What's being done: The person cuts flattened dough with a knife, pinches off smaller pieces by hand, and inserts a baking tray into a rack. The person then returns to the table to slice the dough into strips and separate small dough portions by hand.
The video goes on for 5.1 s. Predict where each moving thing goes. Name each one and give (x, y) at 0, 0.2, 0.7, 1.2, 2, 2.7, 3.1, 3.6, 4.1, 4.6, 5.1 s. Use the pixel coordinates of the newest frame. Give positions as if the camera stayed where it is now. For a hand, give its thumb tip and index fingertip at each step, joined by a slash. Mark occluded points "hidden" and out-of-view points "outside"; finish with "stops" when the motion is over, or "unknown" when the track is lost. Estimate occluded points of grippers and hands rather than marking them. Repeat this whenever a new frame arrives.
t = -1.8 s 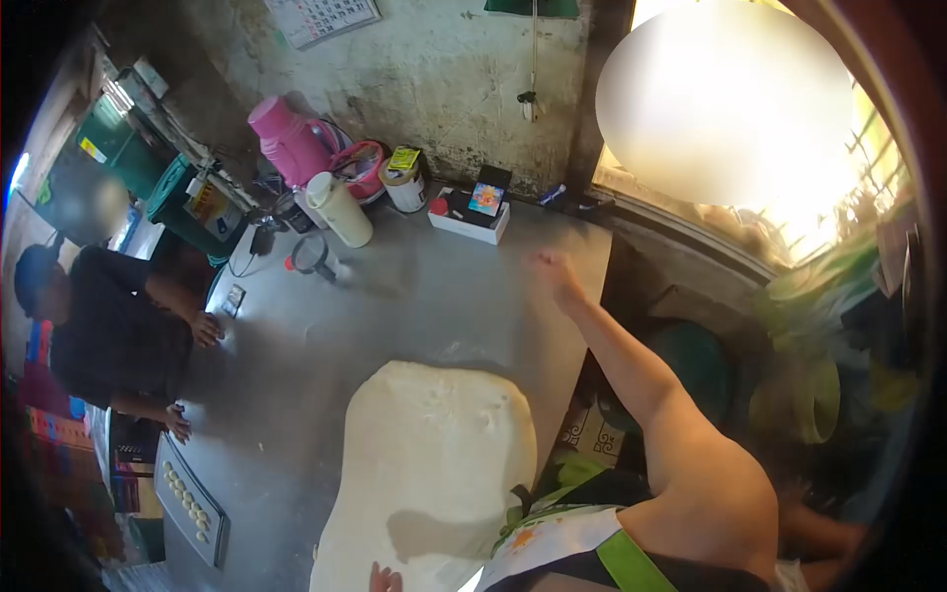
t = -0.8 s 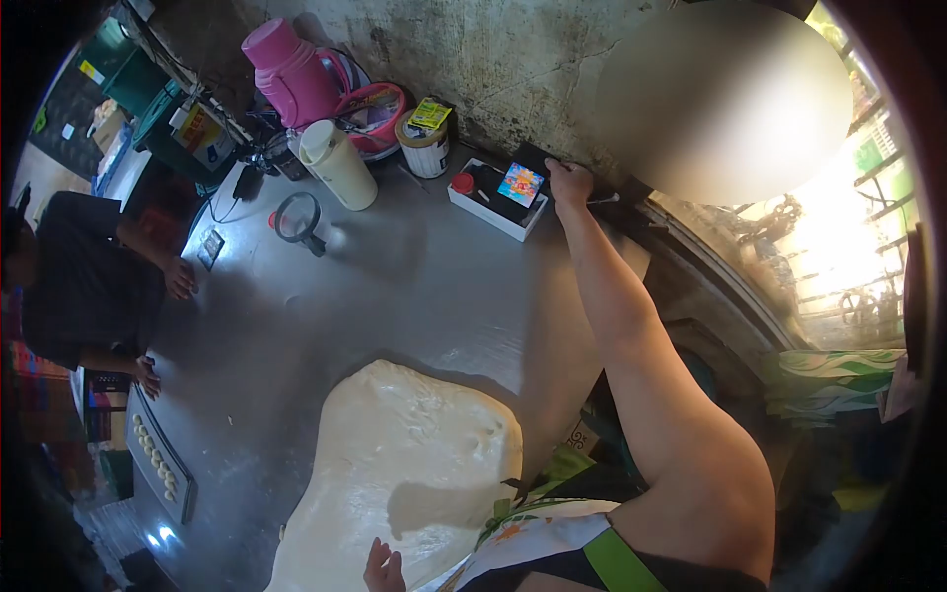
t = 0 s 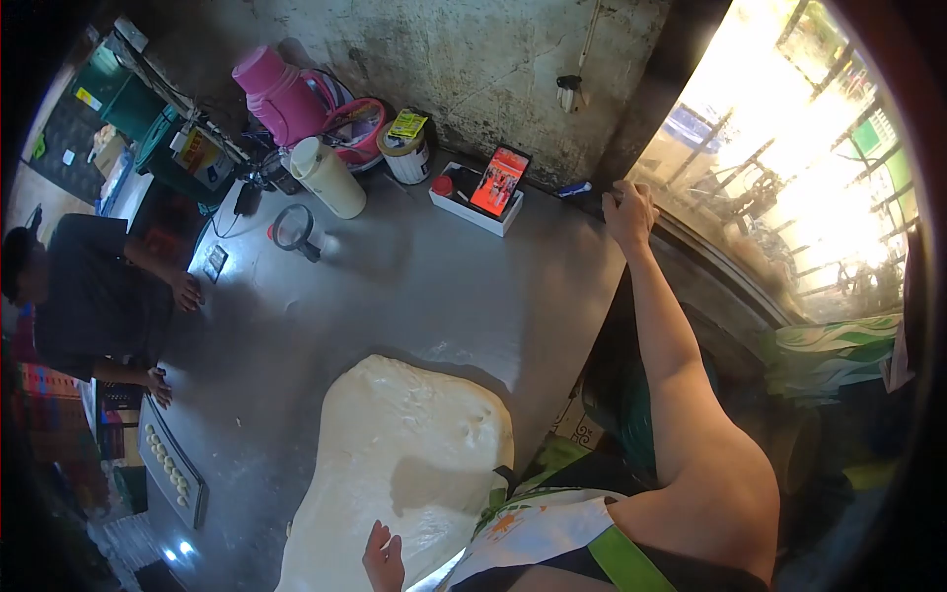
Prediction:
long knife with black handle: hidden hidden (614, 215) (651, 214) outside outside outside outside outside outside outside
left hand: (395, 538)/(377, 524) (400, 546)/(381, 533) (403, 545)/(385, 530) (402, 553)/(385, 537) outside/(348, 577) outside outside stops
right hand: (612, 195)/(621, 184) (617, 194)/(623, 184) (622, 220)/(626, 214) (665, 220)/(671, 219) (389, 573)/(396, 573) outside outside/(309, 586) outside outside/(313, 585) outside outside

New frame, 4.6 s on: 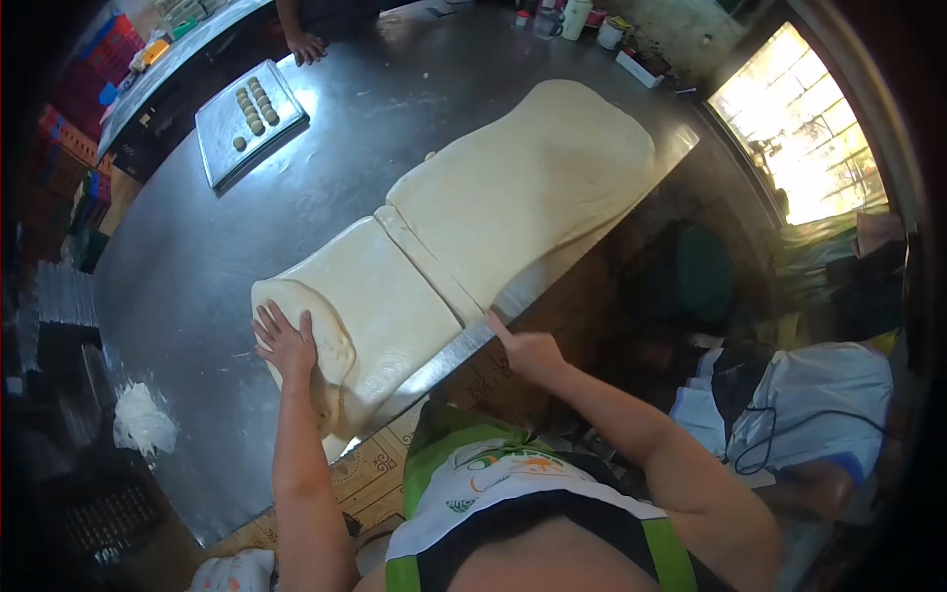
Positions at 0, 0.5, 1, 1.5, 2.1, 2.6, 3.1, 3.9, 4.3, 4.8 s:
long knife with black handle: (476, 303) (445, 214) (479, 255) (498, 118) (548, 111) stops
long dough strip: hidden hidden (441, 244) (441, 244) (467, 241) (593, 188) (530, 147) (635, 130) (577, 89) (412, 114)
long dough strip: (429, 266) (429, 266) (429, 266) (429, 266) (429, 266) (467, 319) (424, 235) (461, 219) stops
left hand: (304, 314)/(267, 303) (307, 314)/(268, 304) (304, 318)/(268, 304) (308, 320)/(268, 306) (429, 293)/(406, 276) (498, 308)/(497, 284) (424, 229)/(425, 215) (578, 274)/(573, 223) (474, 184)/(466, 160) (421, 131)/(410, 101)
right hand: (511, 348)/(493, 314) (482, 271)/(464, 239) (530, 341)/(513, 302) (508, 201)/(509, 172) (467, 260)/(468, 246) (566, 192)/(589, 179) (552, 120)/(572, 121) (750, 30)/(760, 46) (667, 6)/outside (426, 100)/(417, 86)

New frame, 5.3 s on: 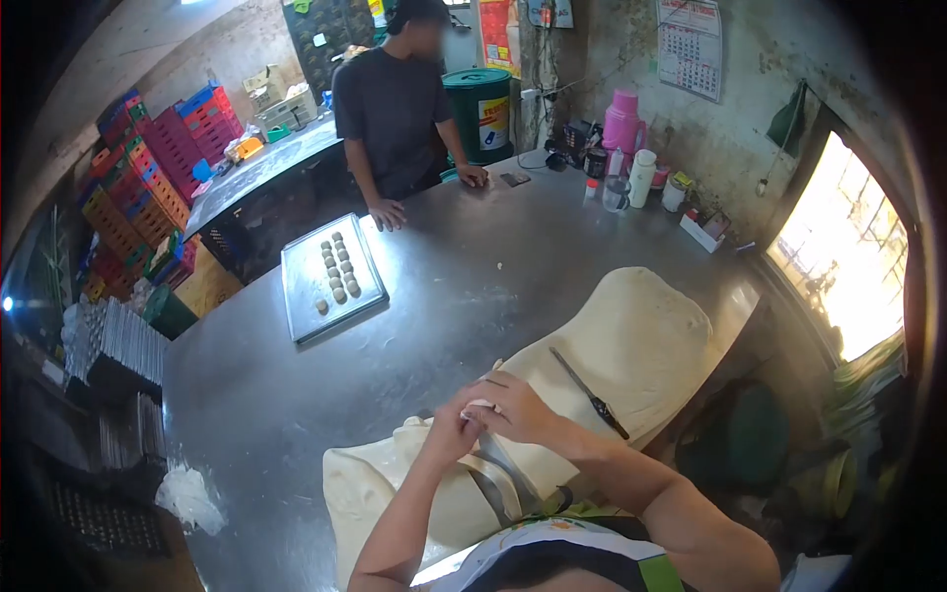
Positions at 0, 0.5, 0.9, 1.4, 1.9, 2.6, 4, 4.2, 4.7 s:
long dough strip: (476, 411) (472, 447) (483, 438) (475, 434) (457, 431) (467, 434) (470, 452) (460, 455) (457, 455)
left hand: (480, 414)/(481, 396) (466, 407)/(462, 382) (484, 438)/(487, 427) (482, 441)/(483, 420) (459, 414)/(466, 395) (464, 430)/(467, 405) (464, 441)/(475, 416) (454, 422)/(454, 404) (447, 432)/(446, 405)
right hand: (468, 413)/(467, 395) (471, 396)/(475, 377) (472, 421)/(480, 412) (467, 409)/(477, 398) (450, 424)/(455, 402) (462, 415)/(470, 401) (476, 402)/(487, 386) (453, 431)/(455, 409) (456, 411)/(458, 383)

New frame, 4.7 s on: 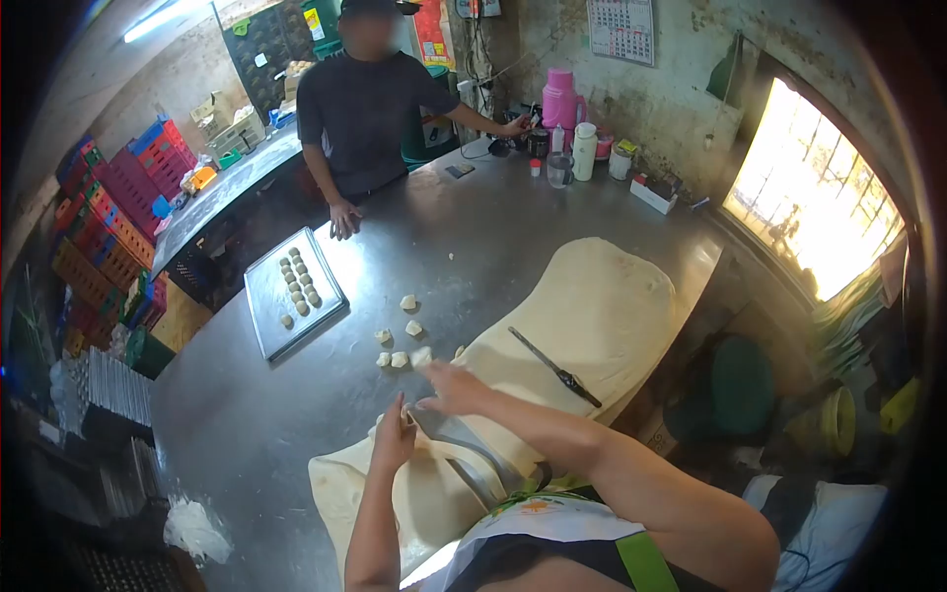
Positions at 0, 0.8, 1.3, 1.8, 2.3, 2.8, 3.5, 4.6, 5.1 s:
long dough strip: (429, 444) (419, 431) (420, 432) (441, 433) (451, 447) (424, 442) (374, 414) (444, 428) (441, 412)
left hand: (417, 423)/(411, 397) (404, 408)/(408, 393) (415, 410)/(409, 391) (429, 429)/(434, 405) (430, 429)/(431, 405) (410, 409)/(410, 389) (364, 396)/(345, 382) (444, 436)/(440, 425) (450, 430)/(452, 416)
right hand: (421, 401)/(419, 374) (404, 425)/(402, 409) (418, 421)/(420, 404) (437, 389)/(444, 375) (426, 394)/(435, 382) (400, 418)/(396, 398) (390, 438)/(386, 403) (432, 394)/(441, 386) (435, 394)/(440, 382)

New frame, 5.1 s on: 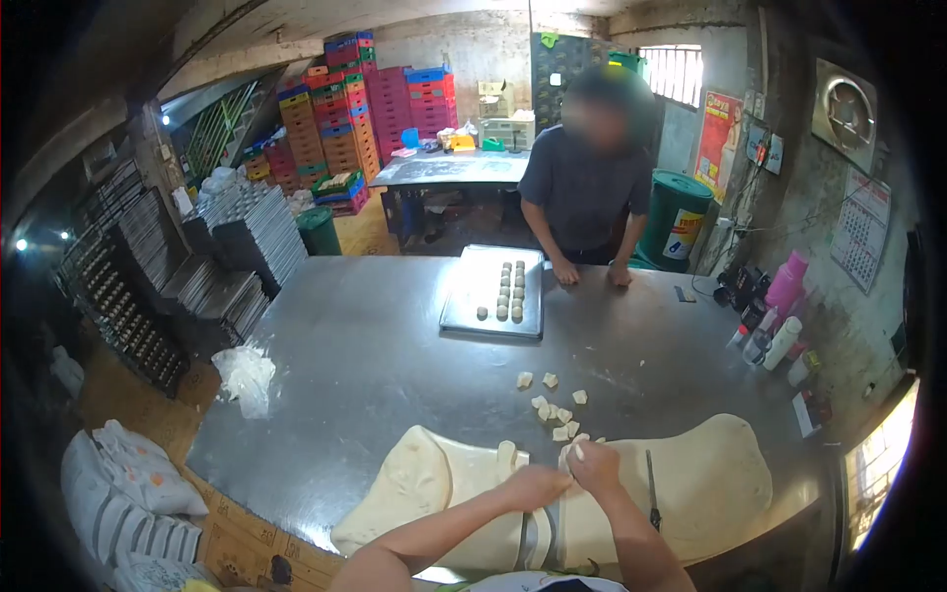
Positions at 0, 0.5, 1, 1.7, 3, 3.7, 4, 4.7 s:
long dough strip: (565, 474) (558, 450) (562, 459) (565, 458) hidden hidden hidden hidden
long dough strip: (539, 525) (539, 525) (539, 525) (539, 525) (539, 525) (539, 525) (539, 525) (526, 504)
bunch of small dough pieces: (553, 410) (553, 410) (553, 410) (553, 410) (561, 420) (596, 325) stops
left hand: (566, 492)/(574, 482) (560, 458)/(577, 437) (557, 461)/(572, 443) (565, 449)/(581, 433) (529, 430)/(524, 406) (523, 376)/(520, 364) (557, 378)/(548, 370) (504, 523)/(509, 506)
right hand: (569, 458)/(579, 451) (551, 456)/(565, 446) (557, 465)/(566, 446) (561, 465)/(575, 448) (586, 440)/(603, 412) (594, 431)/(600, 425) (590, 437)/(593, 432) (499, 443)/(512, 444)

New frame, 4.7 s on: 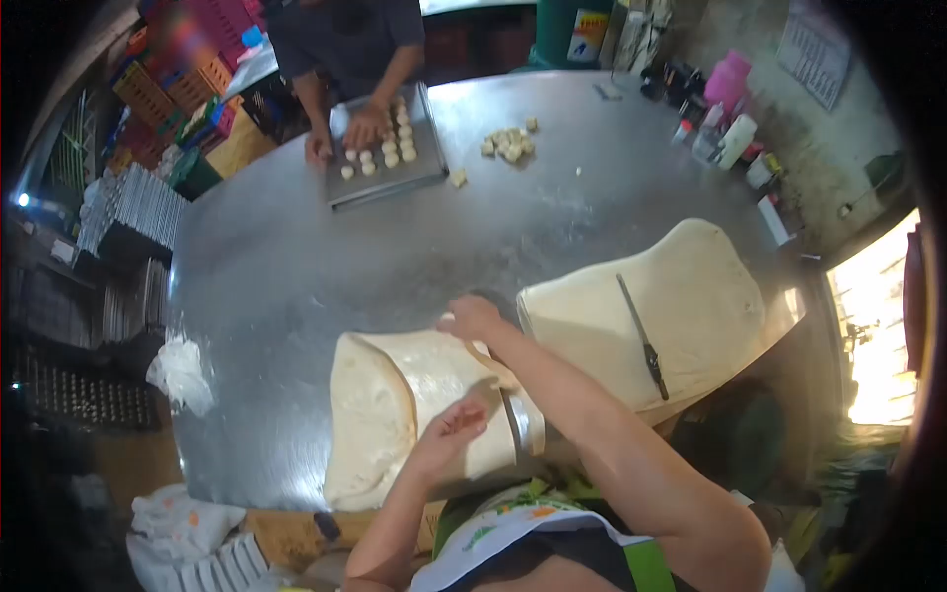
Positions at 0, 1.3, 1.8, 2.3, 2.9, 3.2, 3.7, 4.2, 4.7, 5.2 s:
long dough strip: (500, 373) (525, 415) (449, 479) (358, 458) (365, 454) (366, 451) (349, 457) (379, 451) (387, 451) (371, 442)
small dough piece: hidden hidden hidden hidden hidden hidden hidden hidden (459, 438) (383, 399)
left hand: (480, 425)/(479, 396) (513, 475)/(509, 407) (423, 486)/(433, 449) (400, 517)/(417, 500) (413, 509)/(431, 487) (416, 497)/(428, 473) (390, 483)/(390, 448) (392, 482)/(402, 454) (436, 508)/(449, 494) (412, 473)/(425, 458)
right hand: (439, 320)/(455, 314) (502, 475)/(512, 477) (458, 520)/(460, 513) (332, 526)/(344, 515) (342, 509)/(356, 497) (349, 504)/(368, 494) (326, 499)/(349, 487) (383, 497)/(387, 477) (445, 449)/(465, 435) (400, 490)/(410, 470)

